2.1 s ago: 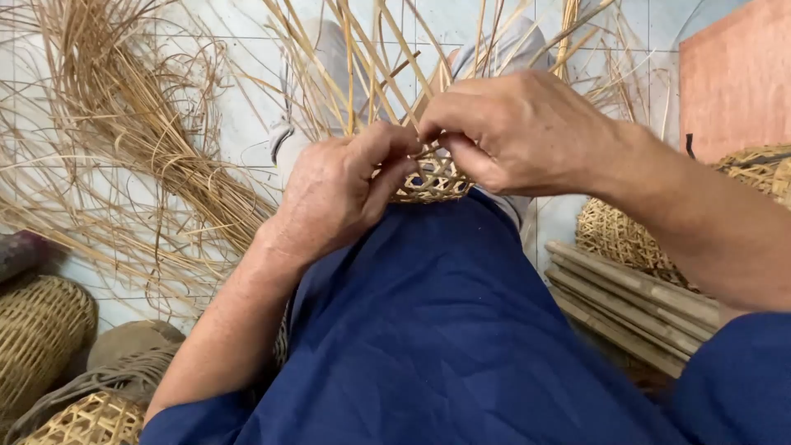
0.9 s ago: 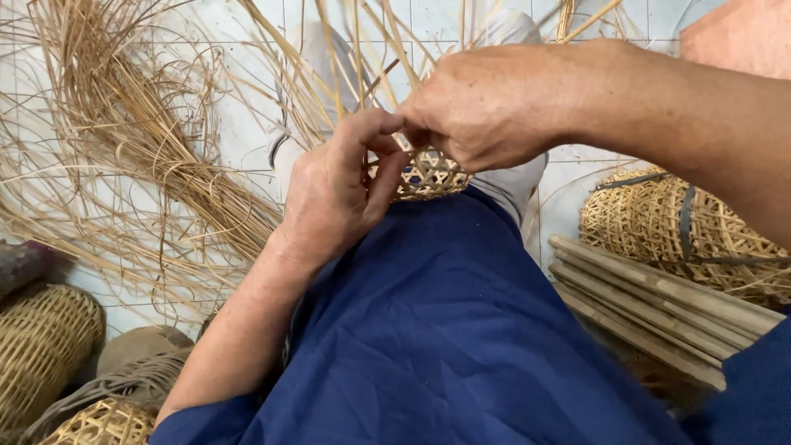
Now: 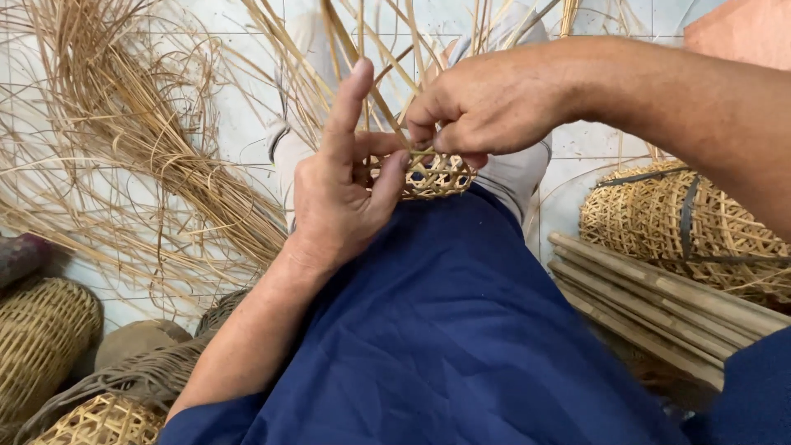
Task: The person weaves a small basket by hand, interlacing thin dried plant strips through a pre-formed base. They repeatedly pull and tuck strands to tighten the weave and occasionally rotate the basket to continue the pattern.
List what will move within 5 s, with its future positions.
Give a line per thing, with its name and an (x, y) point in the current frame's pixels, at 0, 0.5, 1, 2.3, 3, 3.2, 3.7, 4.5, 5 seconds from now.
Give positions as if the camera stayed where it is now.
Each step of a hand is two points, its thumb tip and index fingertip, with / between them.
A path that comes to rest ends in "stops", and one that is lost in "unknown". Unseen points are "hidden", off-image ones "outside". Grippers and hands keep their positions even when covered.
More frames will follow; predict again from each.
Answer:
left hand: (399, 156)/(351, 69) (379, 160)/(387, 109) (355, 168)/(366, 157) (361, 101)/(322, 101) (229, 222)/(170, 246) (237, 229)/(205, 235) (362, 159)/(351, 131) (363, 151)/(361, 124) (357, 153)/(361, 142)
right hand: (448, 145)/(437, 164) (426, 158)/(434, 172) (424, 139)/(426, 160) (398, 159)/(411, 158) (412, 149)/(413, 165) (411, 155)/(416, 169) (429, 143)/(423, 158) (438, 147)/(444, 165) (430, 144)/(418, 154)

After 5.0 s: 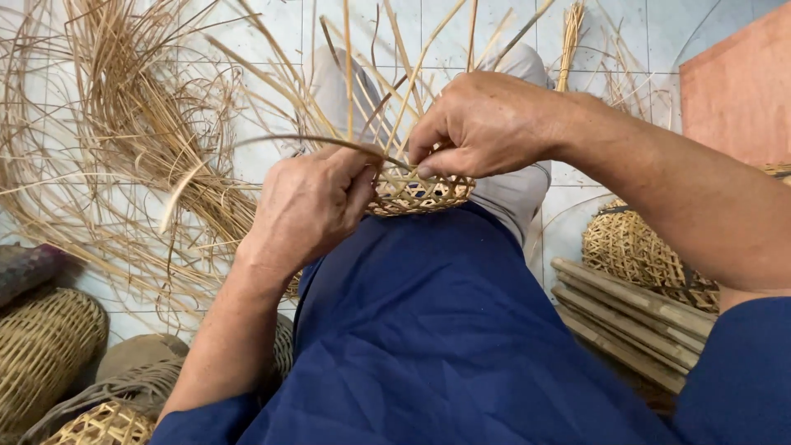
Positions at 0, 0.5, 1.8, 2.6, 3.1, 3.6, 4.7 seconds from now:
left hand: (367, 174)/(372, 164) (379, 172)/(371, 173) (395, 168)/(382, 181) (396, 187)/(399, 178) (399, 185)/(406, 170) (393, 188)/(409, 170) (408, 187)/(411, 172)
right hand: (436, 167)/(425, 176) (503, 166)/(507, 172) (462, 178)/(427, 172) (427, 156)/(400, 157) (437, 157)/(418, 152) (438, 201)/(419, 177) (449, 195)/(439, 184)

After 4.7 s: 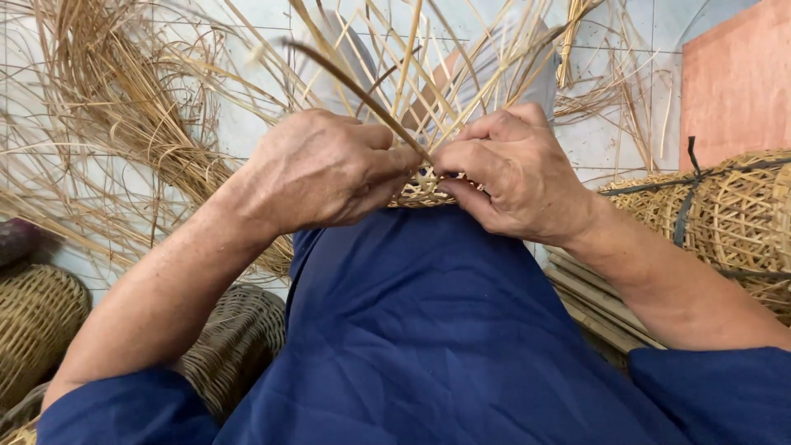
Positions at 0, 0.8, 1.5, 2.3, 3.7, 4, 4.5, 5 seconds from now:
left hand: (406, 167)/(409, 151) (408, 182)/(418, 171) (406, 181)/(407, 173) (413, 172)/(417, 167) (404, 183)/(401, 164) (409, 183)/(408, 166) (415, 185)/(405, 164) (389, 183)/(401, 153)
right hand: (448, 177)/(438, 165) (455, 121)/(436, 112) (422, 131)/(422, 137) (457, 115)/(481, 65) (461, 156)/(463, 166) (456, 169)/(464, 172) (443, 183)/(450, 189) (449, 155)/(457, 176)

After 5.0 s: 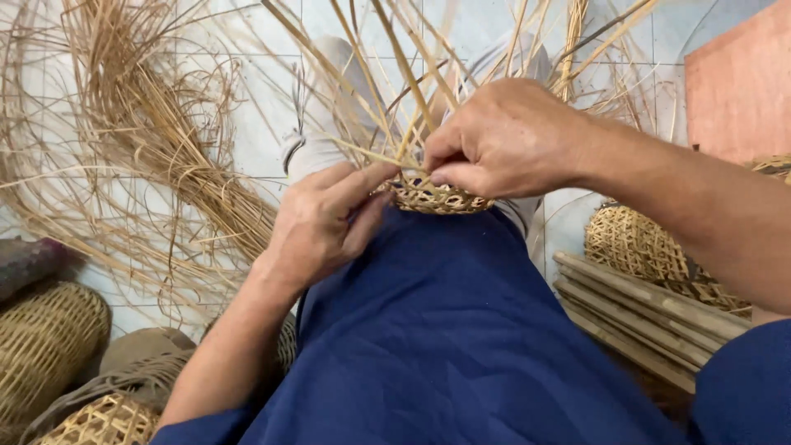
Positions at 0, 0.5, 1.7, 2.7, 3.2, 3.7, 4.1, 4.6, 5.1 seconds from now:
left hand: (385, 197)/(395, 168) (405, 170)/(420, 152) (292, 268)/(263, 256) (408, 195)/(397, 140) (400, 173)/(408, 159) (396, 178)/(414, 157) (406, 182)/(410, 169) (404, 179)/(410, 165) (408, 187)/(414, 170)
right hand: (443, 167)/(452, 187) (437, 188)/(436, 198) (442, 181)/(443, 192) (454, 162)/(466, 177) (468, 169)/(443, 179) (470, 170)/(453, 182) (470, 171)/(455, 181) (468, 166)/(472, 172) (484, 173)/(507, 180)

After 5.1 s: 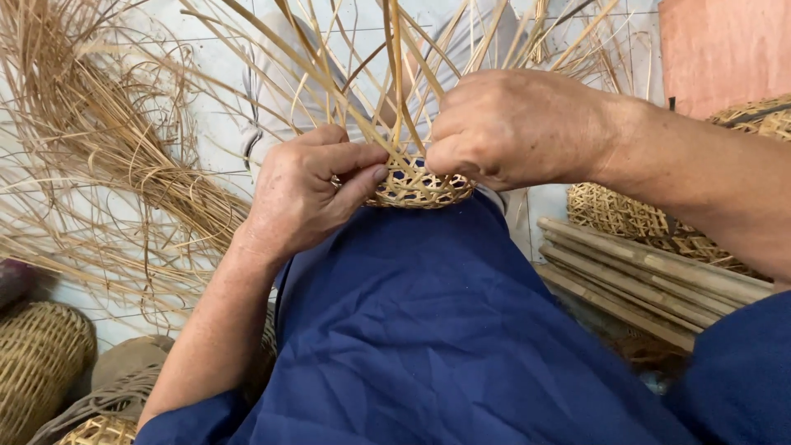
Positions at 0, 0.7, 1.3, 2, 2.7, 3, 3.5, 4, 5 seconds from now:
small unfinished woven basket with long loose strips: (408, 177) (408, 173) (405, 176) (407, 171) (414, 162) (418, 158) (426, 158) (424, 164) (427, 166)
left hand: (377, 174)/(382, 155) (370, 167)/(373, 153) (367, 173)/(374, 160) (388, 158)/(390, 145) (387, 183)/(404, 138) (393, 171)/(412, 132) (391, 173)/(418, 132) (400, 178)/(420, 136) (402, 185)/(421, 146)
right hand: (455, 153)/(478, 158) (465, 143)/(452, 144) (460, 157)/(455, 154) (430, 169)/(406, 147) (436, 176)/(438, 142) (445, 166)/(434, 133) (444, 174)/(448, 125) (446, 134)/(419, 104) (443, 157)/(444, 151)

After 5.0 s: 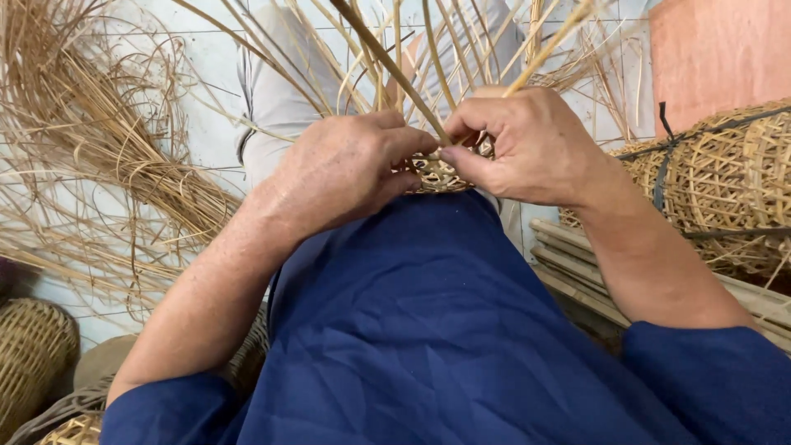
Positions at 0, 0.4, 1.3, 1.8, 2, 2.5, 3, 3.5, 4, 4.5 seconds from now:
small unfinished woven basket with long loose strips: (434, 162) (432, 163) (430, 164) (432, 165) (431, 169) (428, 165) (435, 161) (435, 158) (426, 152) (401, 158)
left hand: (408, 181)/(428, 143) (408, 183)/(423, 142) (384, 167)/(408, 141) (435, 136)/(436, 105) (425, 115)/(380, 135) outside/(284, 48) (295, 224)/(282, 235) (427, 169)/(428, 125) (415, 161)/(401, 132) (365, 152)/(393, 137)
right hand: (450, 153)/(452, 148) (447, 165)/(456, 161) (452, 166)/(456, 161) (449, 165)/(453, 166) (446, 167)/(456, 171) (451, 155)/(459, 163) (464, 155)/(470, 160) (449, 153)/(448, 145) (434, 155)/(450, 128) (432, 171)/(408, 133)

